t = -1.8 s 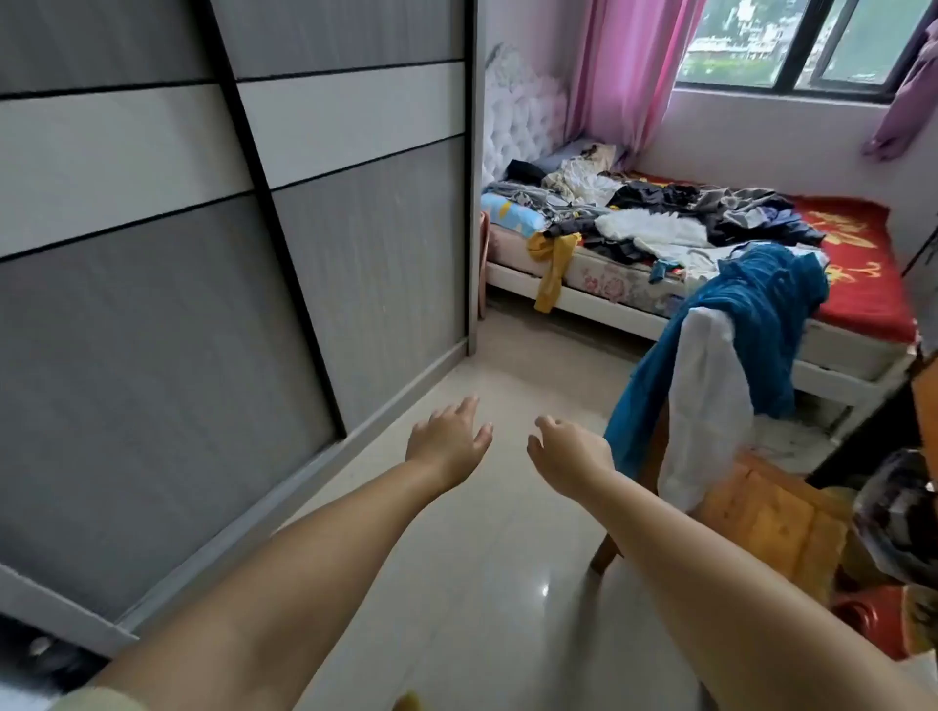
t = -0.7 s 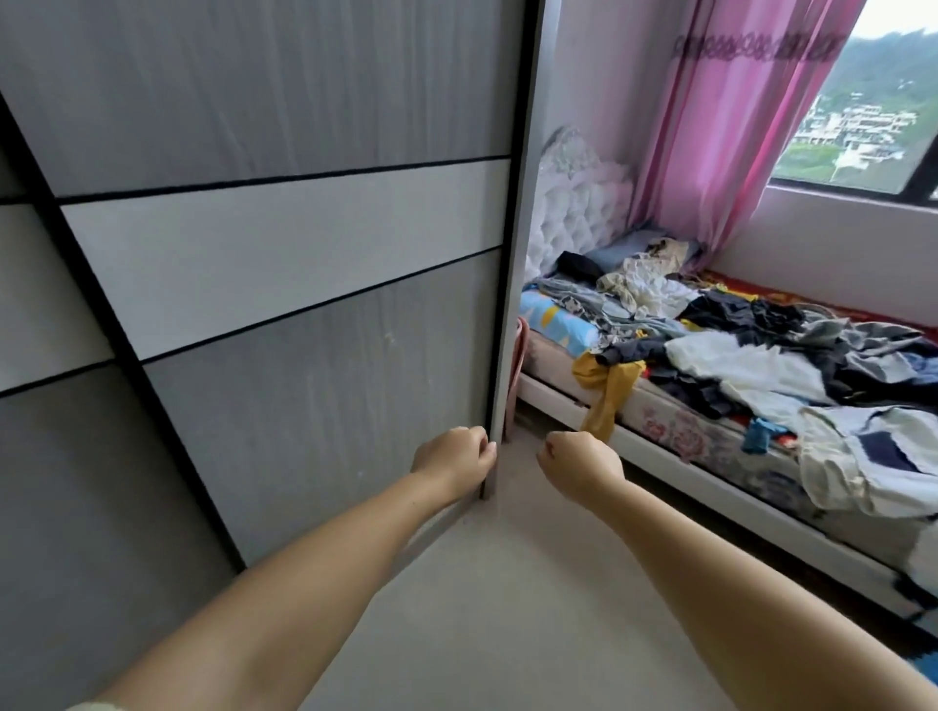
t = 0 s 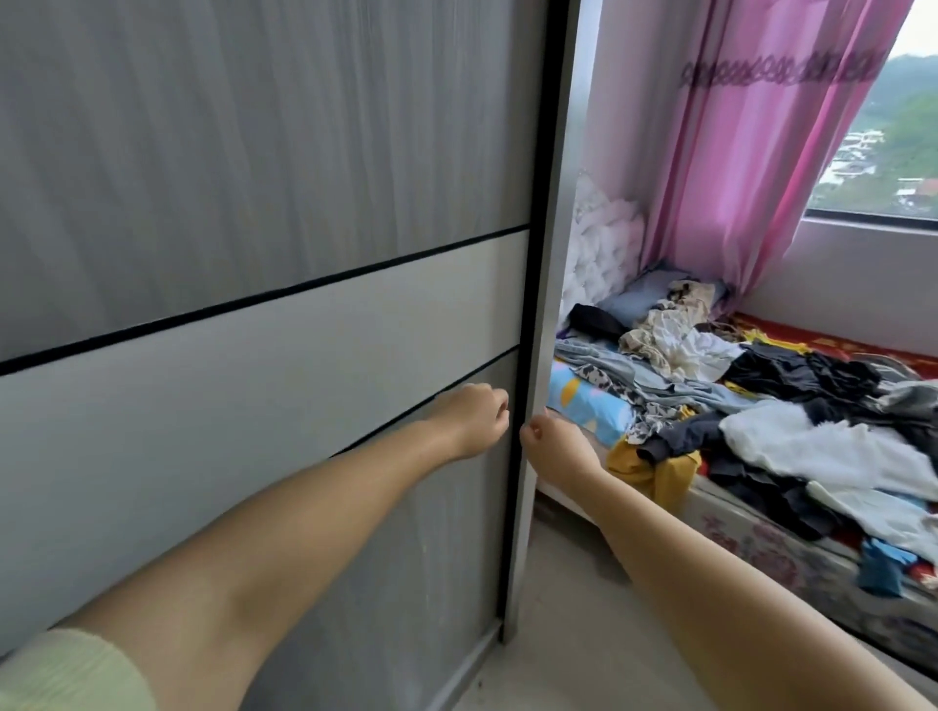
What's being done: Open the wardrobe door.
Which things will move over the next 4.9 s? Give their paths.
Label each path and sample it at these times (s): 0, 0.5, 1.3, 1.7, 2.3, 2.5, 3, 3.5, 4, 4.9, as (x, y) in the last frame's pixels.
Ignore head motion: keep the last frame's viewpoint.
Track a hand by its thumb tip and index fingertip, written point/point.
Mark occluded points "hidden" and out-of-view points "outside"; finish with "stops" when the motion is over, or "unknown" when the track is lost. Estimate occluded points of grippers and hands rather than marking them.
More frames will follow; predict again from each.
gray and white sliding wardrobe door: (286, 374) (333, 344) (323, 342) (213, 379) outside outside hidden hidden hidden hidden
left hand: (505, 403)/(498, 404) (513, 330)/(509, 329) (504, 324)/(517, 304) (443, 352)/(453, 336) (262, 444)/(259, 449) (189, 460)/(168, 491) outside outside (80, 548)/(77, 543) (714, 514)/(711, 517)
right hand: (530, 432)/(528, 449) (496, 355)/(527, 345) (491, 360)/(515, 342) (439, 386)/(462, 366) (282, 474)/(293, 471) (193, 523)/(216, 515) outside/(23, 624) outside (118, 531)/(148, 528) (742, 515)/(755, 542)

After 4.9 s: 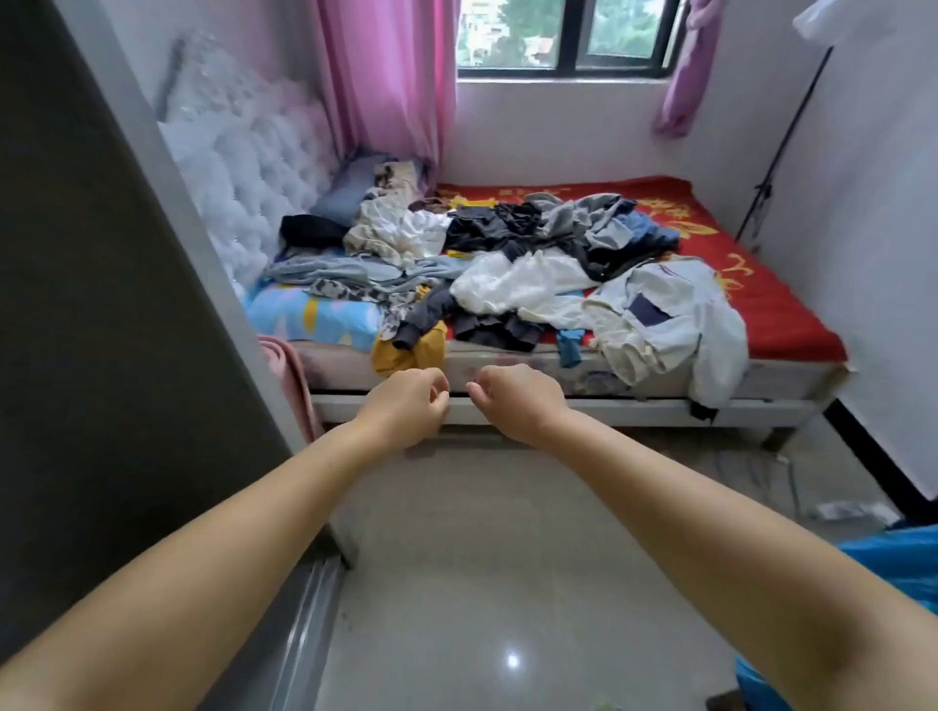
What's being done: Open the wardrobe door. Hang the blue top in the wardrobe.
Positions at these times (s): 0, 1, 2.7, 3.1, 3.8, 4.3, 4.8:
blue sleeveless top: (887, 572) outside (442, 516) (292, 498) (250, 354) (277, 354) (65, 440)
left hand: (448, 388)/(449, 391) outside (434, 403)/(449, 414) (278, 389)/(294, 396) (110, 421)/(118, 406) (137, 353)/(142, 356) outside
right hand: (469, 377)/(487, 394) outside (551, 388)/(548, 364) (376, 375)/(355, 378) (226, 207)/(206, 230) (220, 200)/(203, 214) outside

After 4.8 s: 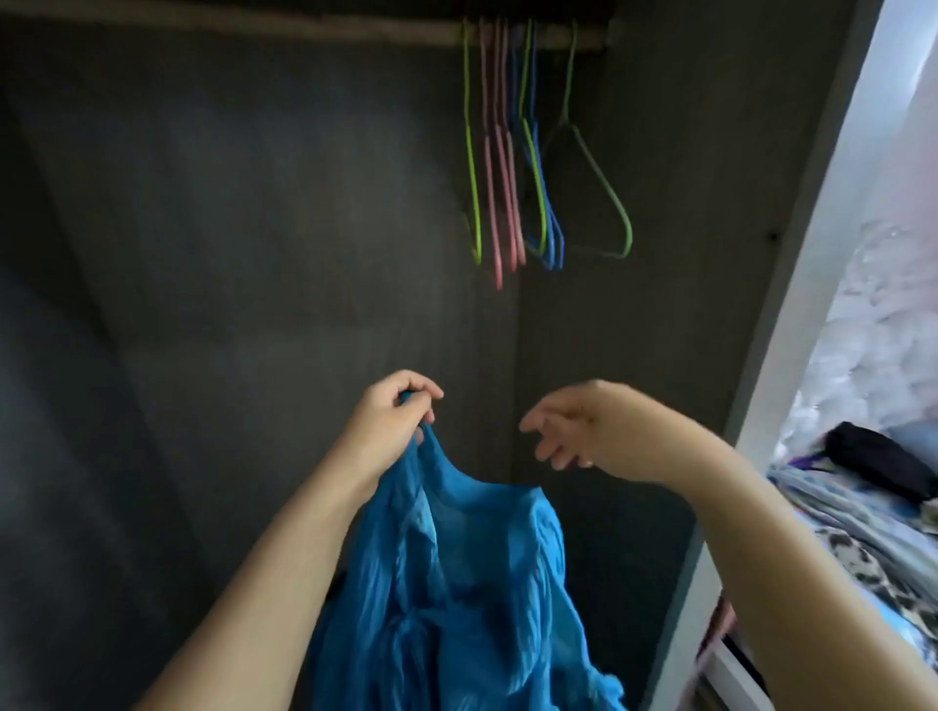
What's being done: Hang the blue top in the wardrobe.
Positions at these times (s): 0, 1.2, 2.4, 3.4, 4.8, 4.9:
blue sleeveless top: (454, 601) (367, 589) outside outside (151, 654) hidden
lime green hanger: (472, 183) (466, 340) (577, 578) outside hidden hidden
left hand: (420, 398)/(443, 401) (372, 402)/(388, 393) (480, 550)/(468, 569) (108, 306)/(100, 252) (500, 676)/(549, 585) outside
right hand: (540, 418)/(520, 436) (540, 331)/(499, 364) (560, 550)/(547, 568) (165, 186)/(124, 212) (611, 686)/(604, 651) outside

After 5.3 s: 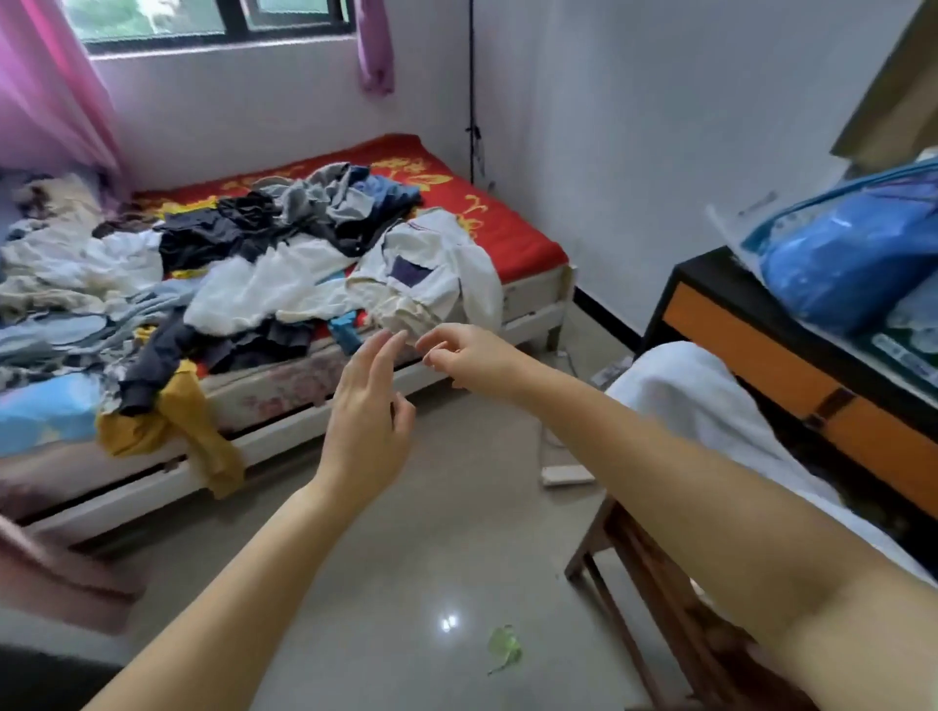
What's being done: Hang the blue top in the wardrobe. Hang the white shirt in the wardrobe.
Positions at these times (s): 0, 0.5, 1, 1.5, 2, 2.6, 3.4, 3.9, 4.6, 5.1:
white shirt: (711, 410) (711, 410) (821, 465) (553, 414) (250, 522) outside outside (18, 441) outside outside
left hand: (396, 396)/(400, 333) (780, 439)/(798, 386) (791, 310)/(789, 343) (435, 305)/(452, 304) (112, 441)/(156, 411) outside outside outside outside outside
right hand: (430, 353)/(414, 348) (784, 432)/(801, 399) (826, 429)/(812, 408) (570, 309)/(562, 336) (209, 383)/(202, 413) outside outside outside outside outside

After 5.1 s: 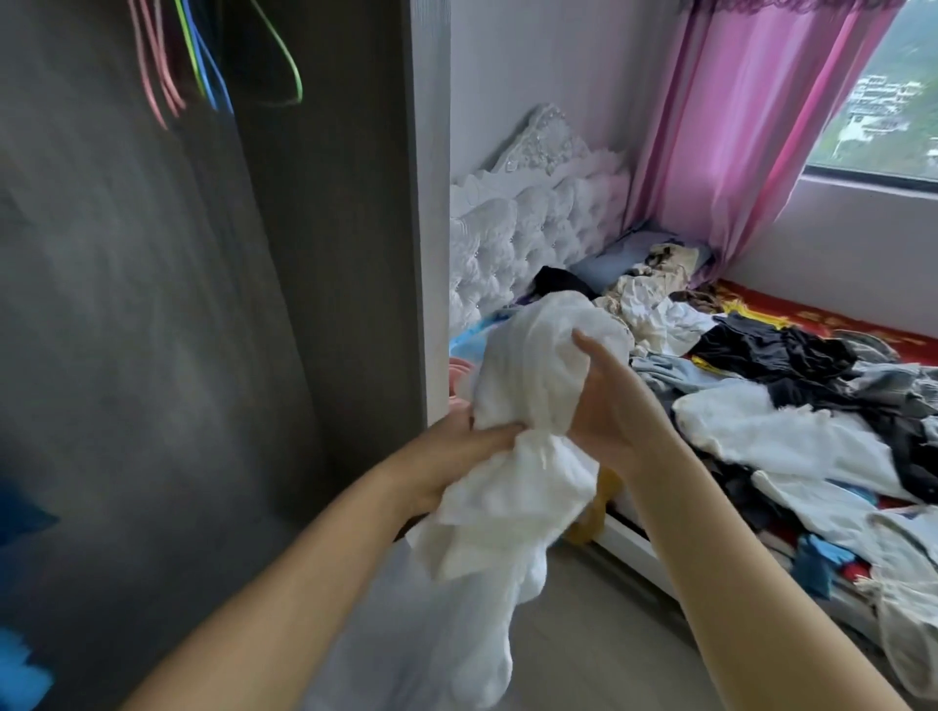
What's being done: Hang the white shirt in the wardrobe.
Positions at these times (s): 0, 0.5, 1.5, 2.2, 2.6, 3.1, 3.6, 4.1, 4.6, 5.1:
white shirt: (491, 506) (524, 519) (537, 543) (483, 490) (357, 441) (101, 374) (129, 298) (197, 301) (184, 316) (178, 327)
left hand: (531, 423)/(523, 418) (429, 371)/(450, 386) (520, 390)/(490, 407) (400, 344)/(370, 380) (232, 270)/(228, 297) (183, 232)/(173, 265) (122, 258)/(125, 244) (207, 327)/(227, 307) (74, 272)/(75, 308) (156, 296)/(137, 304)
right hand: (559, 337)/(530, 330) (557, 390)/(550, 429) (577, 375)/(559, 377) (569, 284)/(560, 291) (416, 357)/(430, 367) (145, 208)/(115, 249) (128, 150)/(43, 149) (144, 154)/(71, 143) (239, 169)/(175, 169) (189, 183)/(150, 179)

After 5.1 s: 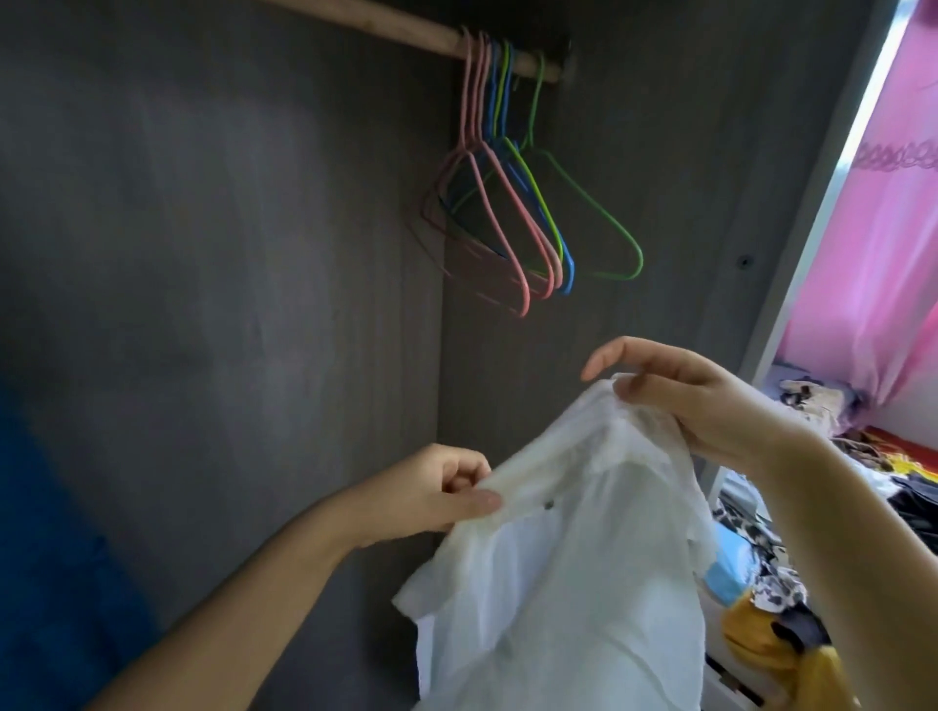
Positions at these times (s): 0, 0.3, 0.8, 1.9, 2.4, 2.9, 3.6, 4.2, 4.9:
white shirt: (579, 564) (545, 557) (494, 556) (302, 583) outside outside outside outside outside
pink hanger: (472, 220) (472, 220) (472, 220) (491, 232) (630, 665) outside outside outside outside
left hand: (509, 498)/(491, 508) (435, 466)/(406, 463) (373, 413)/(368, 413) (309, 412)/(330, 408) (366, 512)/(366, 537) (594, 687)/(587, 629) outside (736, 685)/(750, 692) outside/(683, 710)
right hand: (606, 386)/(585, 386) (592, 380)/(564, 386) (584, 394)/(585, 374) (512, 297)/(510, 285) (640, 616)/(589, 625) outside outside outside outside

